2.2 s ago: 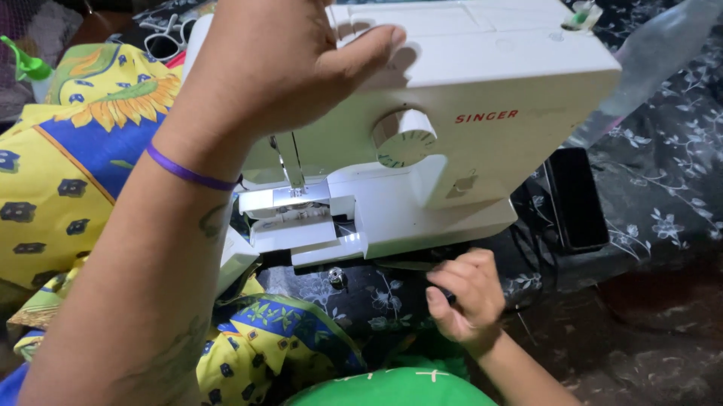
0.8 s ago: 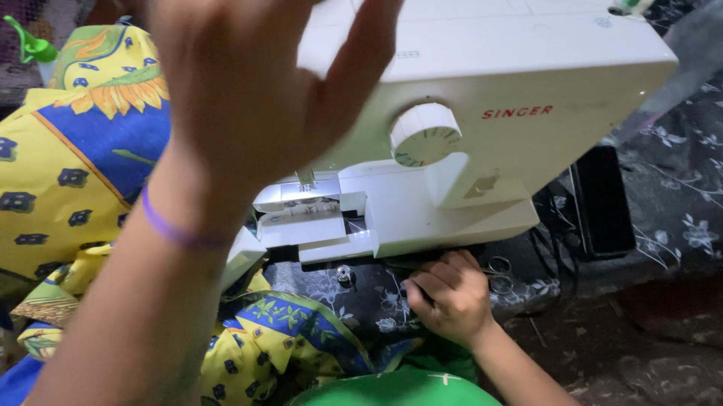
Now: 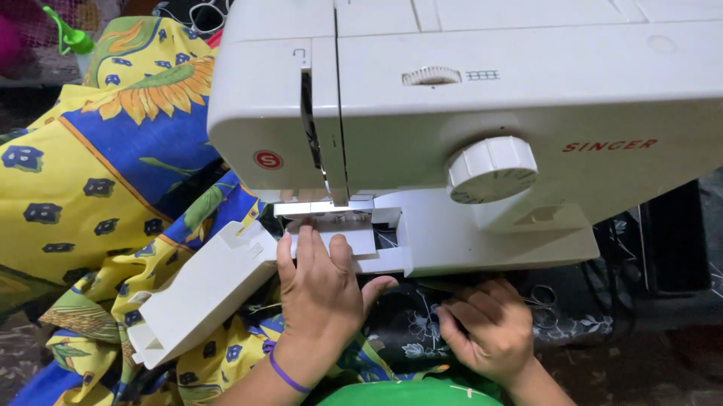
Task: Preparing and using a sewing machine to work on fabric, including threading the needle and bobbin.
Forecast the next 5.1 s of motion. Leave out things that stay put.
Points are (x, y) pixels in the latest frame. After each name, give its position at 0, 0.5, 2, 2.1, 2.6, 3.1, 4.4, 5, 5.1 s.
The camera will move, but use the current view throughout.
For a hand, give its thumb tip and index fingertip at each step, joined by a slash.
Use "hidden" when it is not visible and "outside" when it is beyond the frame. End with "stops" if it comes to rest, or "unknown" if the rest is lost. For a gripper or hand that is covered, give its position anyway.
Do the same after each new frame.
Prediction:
left hand: (394, 284)/(334, 251) (387, 279)/(339, 243) (408, 297)/(365, 233) (411, 303)/(366, 238) (402, 291)/(360, 237) (402, 322)/(386, 249) (407, 286)/(355, 240) (410, 272)/(354, 249) (410, 270)/(353, 254)

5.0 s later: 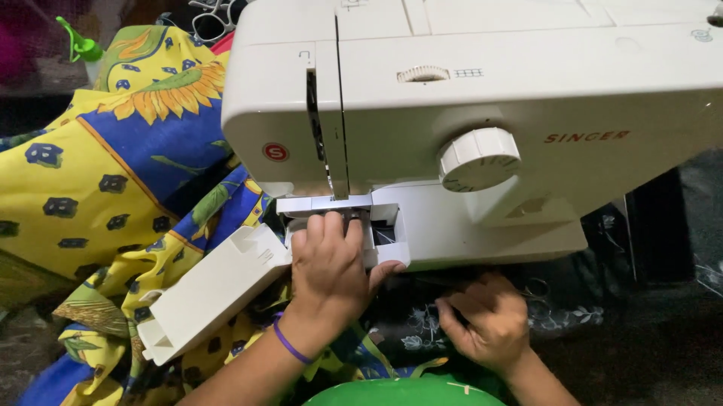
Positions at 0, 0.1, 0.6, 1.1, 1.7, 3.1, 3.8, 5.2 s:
left hand: (407, 266)/(354, 246) (408, 264)/(353, 249) (406, 265)/(350, 252) (397, 297)/(344, 248) (387, 279)/(331, 226) (387, 270)/(339, 231) (384, 270)/(340, 234) (403, 283)/(360, 246)

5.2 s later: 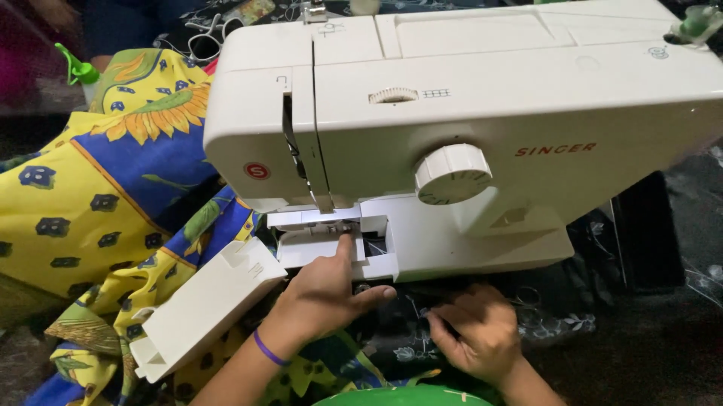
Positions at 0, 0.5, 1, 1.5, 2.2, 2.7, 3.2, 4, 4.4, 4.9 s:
left hand: (394, 293)/(351, 257) (400, 325)/(379, 250) (369, 290)/(307, 238) (385, 285)/(318, 236) (385, 288)/(318, 234) (399, 328)/(354, 252) (405, 338)/(377, 260) (364, 311)/(344, 328) (366, 315)/(343, 333) (368, 317)/(341, 334)

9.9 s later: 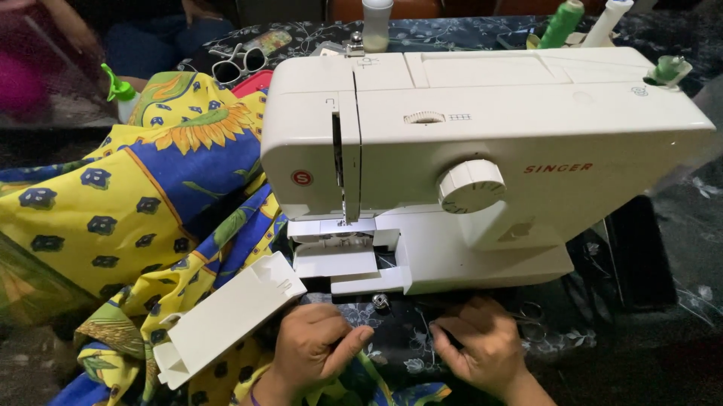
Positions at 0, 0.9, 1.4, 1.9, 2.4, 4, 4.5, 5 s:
bobbin with green thread: (668, 68) (668, 68) (669, 72) (667, 66) (567, 285) hidden hidden hidden
left hand: (369, 326)/(345, 347) (364, 322)/(340, 345) (368, 327)/(342, 349) (366, 324)/(339, 348) (365, 334)/(340, 356) outside outside outside
right hand: (434, 329)/(439, 324) (692, 134)/(691, 85) (669, 71)/(648, 67) (666, 65)/(650, 57) (529, 334)/(518, 284) (341, 403)/(341, 397) outside/(319, 400) (365, 400)/outside

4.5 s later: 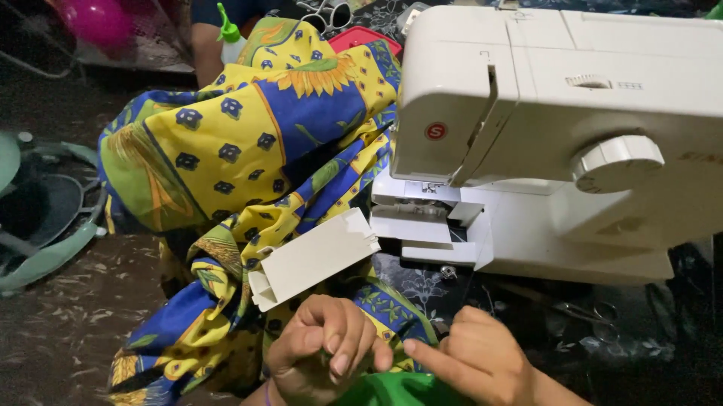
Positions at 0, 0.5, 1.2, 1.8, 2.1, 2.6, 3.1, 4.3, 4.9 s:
bobbin with green thread: hidden hidden hidden (445, 329) (443, 327) (461, 329) (480, 331) (488, 316) (449, 327)
metal bobbin case: (447, 272) (447, 272) (447, 272) (447, 272) (447, 272) (447, 272) (447, 272) (368, 322) (415, 321)
left hand: (322, 331)/(334, 348) (217, 326)/(222, 341) (445, 318)/(458, 320) (445, 326)/(457, 304) (443, 322)/(449, 307) (451, 339)/(447, 306) (434, 279)/(443, 263) (375, 330)/(376, 305) (427, 333)/(420, 308)
right hand: (430, 368)/(410, 341) (452, 351)/(450, 369) (441, 344)/(444, 293) (473, 317)/(462, 323) (490, 312)/(482, 330) (453, 355)/(449, 322) (477, 341)/(473, 318) (491, 325)/(483, 303) (461, 338)/(452, 303)

